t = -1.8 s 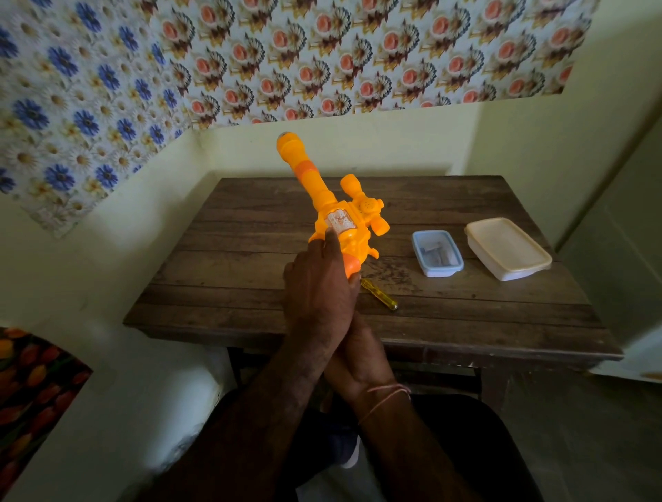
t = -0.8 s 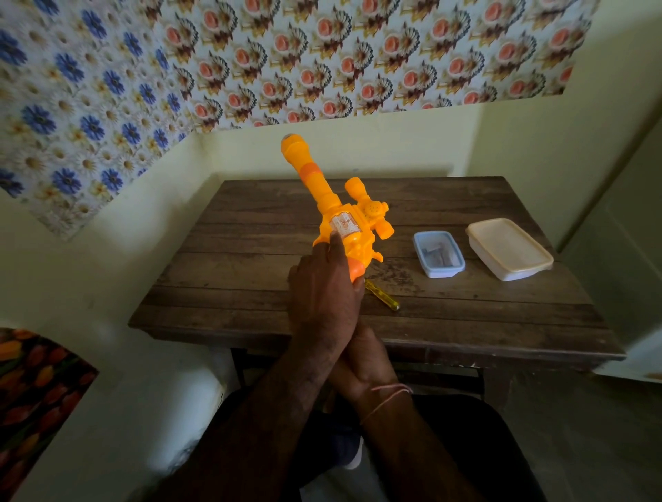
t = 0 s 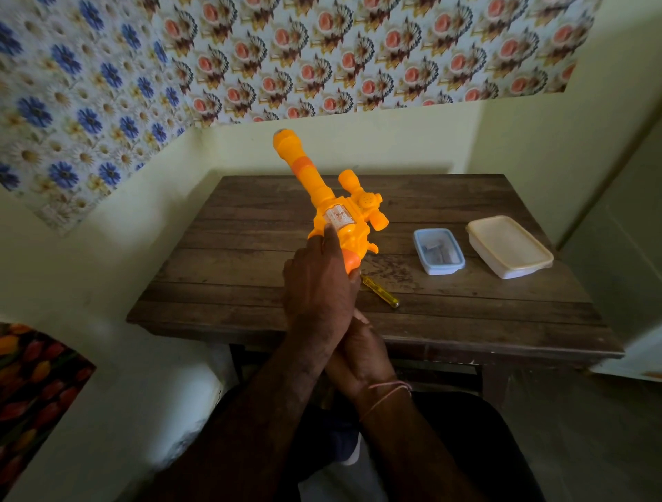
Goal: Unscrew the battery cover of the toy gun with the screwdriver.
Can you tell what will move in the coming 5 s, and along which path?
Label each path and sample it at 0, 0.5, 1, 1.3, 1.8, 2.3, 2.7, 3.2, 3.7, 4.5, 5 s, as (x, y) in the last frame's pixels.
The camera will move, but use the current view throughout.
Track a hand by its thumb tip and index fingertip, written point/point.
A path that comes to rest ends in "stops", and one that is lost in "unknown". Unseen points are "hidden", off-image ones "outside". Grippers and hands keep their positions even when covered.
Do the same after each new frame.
orange toy gun: (339, 217) (338, 220) (270, 223) (230, 238) (237, 257) (242, 254) (244, 253) (245, 253) (244, 251) (237, 254) (211, 255)
orange battery cover: hidden hidden hidden (260, 281) (275, 296) (282, 293) (283, 291) (285, 290) (285, 287) (285, 281) (312, 269)
left hand: (359, 265)/(325, 223) (358, 265)/(325, 222) (289, 231)/(290, 237) (238, 248)/(241, 240) (248, 268)/(245, 275) (258, 278)/(244, 270) (259, 277)/(252, 272) (254, 269)/(253, 272) (270, 270)/(278, 268) (258, 261)/(275, 262) (232, 262)/(232, 253)
right hand: (329, 304)/(315, 292) (331, 301)/(314, 290) (335, 299)/(327, 299) (330, 304)/(315, 301) (376, 286)/(365, 270) (390, 264)/(380, 254) (375, 271)/(372, 253) (363, 255)/(356, 228) (281, 300)/(281, 273) (286, 306)/(275, 281) (317, 259)/(329, 255)

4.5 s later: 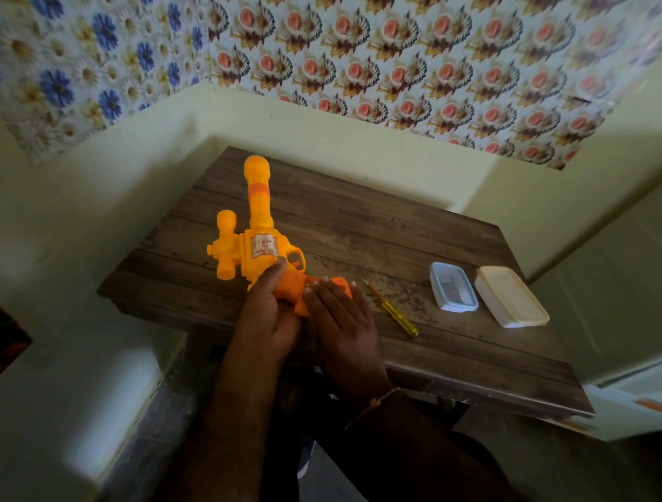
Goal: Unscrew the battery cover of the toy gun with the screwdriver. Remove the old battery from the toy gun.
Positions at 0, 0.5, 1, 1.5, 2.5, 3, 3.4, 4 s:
orange toy gun: (264, 246) (232, 240) (239, 238) (245, 233) (284, 257) (282, 246) (281, 246) (299, 252)
yellow screwdriver: (395, 313) (395, 313) (390, 307) (385, 301) (372, 370) (333, 363) (331, 356) (338, 256)
orange battery cover: (326, 292) (347, 283) (336, 267) stops
AA battery: hidden (292, 280) (297, 283) (290, 289) (300, 342) (296, 332) (293, 331) (304, 339)
AA battery: hidden (292, 288) (295, 291) (286, 296) (290, 349) (285, 337) (283, 337) (293, 345)
left hand: (289, 260)/(301, 263) (258, 253)/(253, 242) (263, 255)/(257, 242) (261, 247)/(261, 238) (290, 283)/(295, 277) (284, 281)/(297, 272) (288, 284)/(306, 277) (301, 289)/(317, 274)
right hand: (312, 317)/(311, 288) (350, 272)/(361, 270) (342, 275)/(340, 273) (391, 326)/(390, 297) (336, 349)/(347, 350) (308, 356)/(303, 323) (303, 344)/(292, 317) (306, 273)/(308, 271)

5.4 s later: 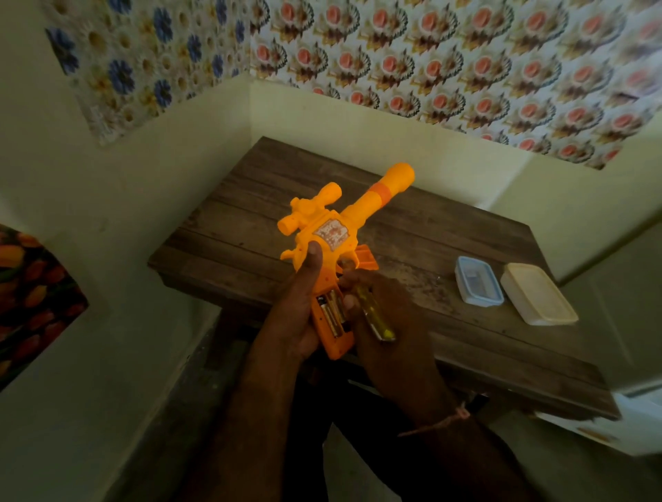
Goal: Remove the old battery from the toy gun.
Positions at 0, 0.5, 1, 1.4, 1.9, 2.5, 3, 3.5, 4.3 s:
orange toy gun: (331, 236) (337, 239) (316, 237) (284, 228) (293, 230) (306, 234) (319, 233) (328, 237) (337, 242)
yellow screwdriver: (373, 316) (351, 321) (348, 332) (389, 303) (346, 288) (394, 293) (368, 308) (359, 269) (369, 245)
AA battery: (338, 311) (338, 313) (337, 315) (374, 285) (345, 269) stops
AA battery: (329, 316) (328, 314) (317, 311) (294, 300) (302, 301) (308, 305) (316, 309) (322, 314) (325, 319)
left hand: (321, 245)/(357, 261) (322, 250)/(351, 256) (308, 242)/(342, 256) (272, 243)/(304, 247) (281, 245)/(308, 249) (296, 238)/(324, 256) (311, 238)/(338, 254) (314, 244)/(342, 255) (326, 249)/(353, 255)
right hand: (350, 297)/(343, 276) (328, 303)/(327, 281) (326, 317)/(329, 291) (385, 298)/(386, 278) (342, 281)/(347, 271) (347, 280)/(342, 271) (328, 304)/(327, 291) (323, 280)/(324, 278) (337, 257)/(330, 268)

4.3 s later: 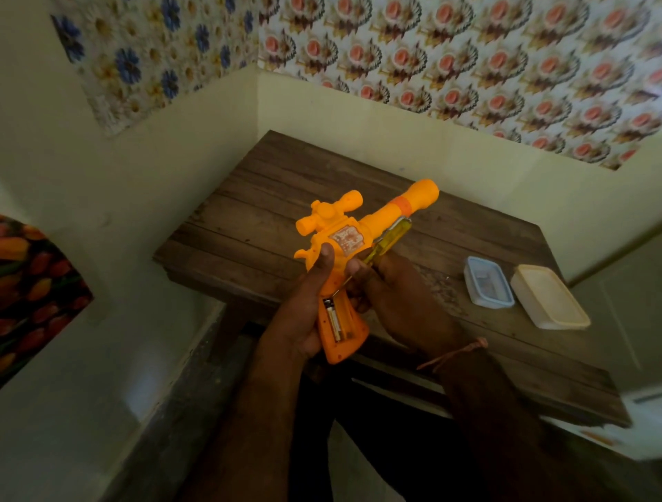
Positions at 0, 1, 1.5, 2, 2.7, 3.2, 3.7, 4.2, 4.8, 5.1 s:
orange toy gun: (346, 241) (338, 240) (337, 241) (327, 238) (319, 237) (321, 237) (327, 234) stops
yellow screwdriver: (381, 245) (403, 276) (344, 349) (375, 340) (397, 305) (405, 307) (348, 371) (343, 378) (382, 345) (383, 318)
AA battery: (333, 320) (328, 317) (334, 317) (342, 318) (385, 286) (383, 283) (456, 262) stops
AA battery: hidden hidden hidden (318, 303) (312, 300) (313, 300) (317, 301) (319, 306) (326, 316) (327, 316)
left hand: (335, 248)/(362, 254) (324, 246)/(357, 255) (322, 250)/(350, 255) (318, 242)/(350, 270) (305, 245)/(338, 259) (307, 244)/(343, 258) (308, 243)/(354, 269) (310, 244)/(352, 269) (317, 245)/(354, 262) (321, 243)/(350, 261)
right hand: (347, 257)/(339, 268) (359, 267)/(351, 264) (318, 338)/(317, 313) (339, 324)/(341, 312) (384, 292)/(392, 292) (392, 292)/(392, 290) (343, 324)/(318, 303) (312, 331)/(322, 301) (349, 305)/(360, 289) (345, 303)/(346, 285)

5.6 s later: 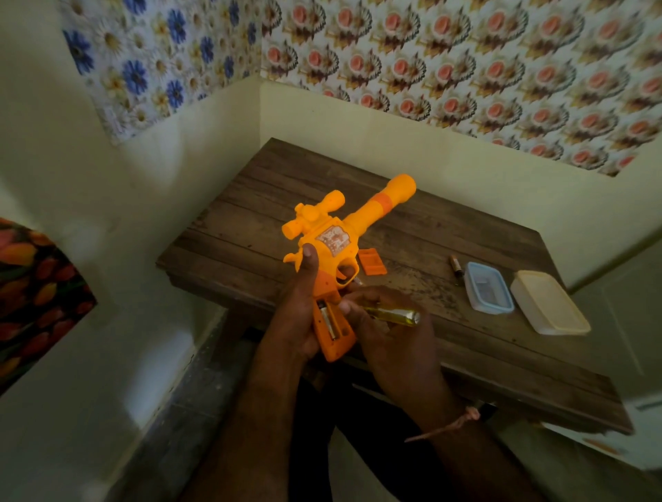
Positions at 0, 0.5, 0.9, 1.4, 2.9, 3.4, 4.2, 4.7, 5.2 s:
orange toy gun: (334, 241) (342, 244) (346, 249) (340, 246) (341, 249) (331, 247) (315, 243) (320, 242) (321, 242)
yellow screwdriver: (391, 315) (386, 287) (392, 254) (384, 268) (387, 290) (425, 282) (462, 274) (421, 270) (421, 270)
AA battery: (329, 321) (332, 324) (335, 325) (330, 323) (334, 326) (379, 307) (427, 287) (422, 297) hidden
left hand: (315, 246)/(352, 265) (318, 250)/(356, 264) (333, 252)/(358, 260) (318, 249)/(351, 262) (319, 253)/(364, 266) unknown
right hand: (344, 304)/(342, 302) (342, 285)/(342, 296) (364, 252)/(348, 282) (362, 268)/(344, 296) (337, 290)/(340, 302) unknown

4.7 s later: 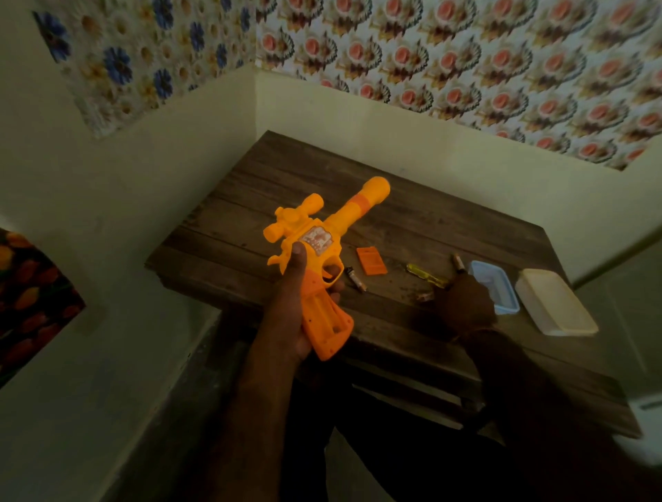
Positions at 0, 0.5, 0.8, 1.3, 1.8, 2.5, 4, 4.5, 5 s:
orange toy gun: (318, 242) (319, 242) (318, 241) (318, 242) (315, 242) (305, 241) (256, 220) (264, 228) (275, 239)
AA battery: (424, 297) hidden hidden hidden hidden hidden (438, 291) stops
left hand: (300, 248)/(337, 262) (299, 249)/(340, 263) (298, 248)/(337, 261) (297, 250)/(338, 262) (296, 250)/(332, 261) (289, 246)/(314, 253) (272, 205)/(263, 219) unknown
right hand: (435, 287)/(447, 281) (442, 296)/(444, 289) (449, 296)/(443, 295) (446, 288)/(437, 293) (411, 276)/(414, 279) (496, 341)/(535, 346) (439, 289)/(442, 297) (443, 278)/(446, 298) (510, 320)/(514, 320)

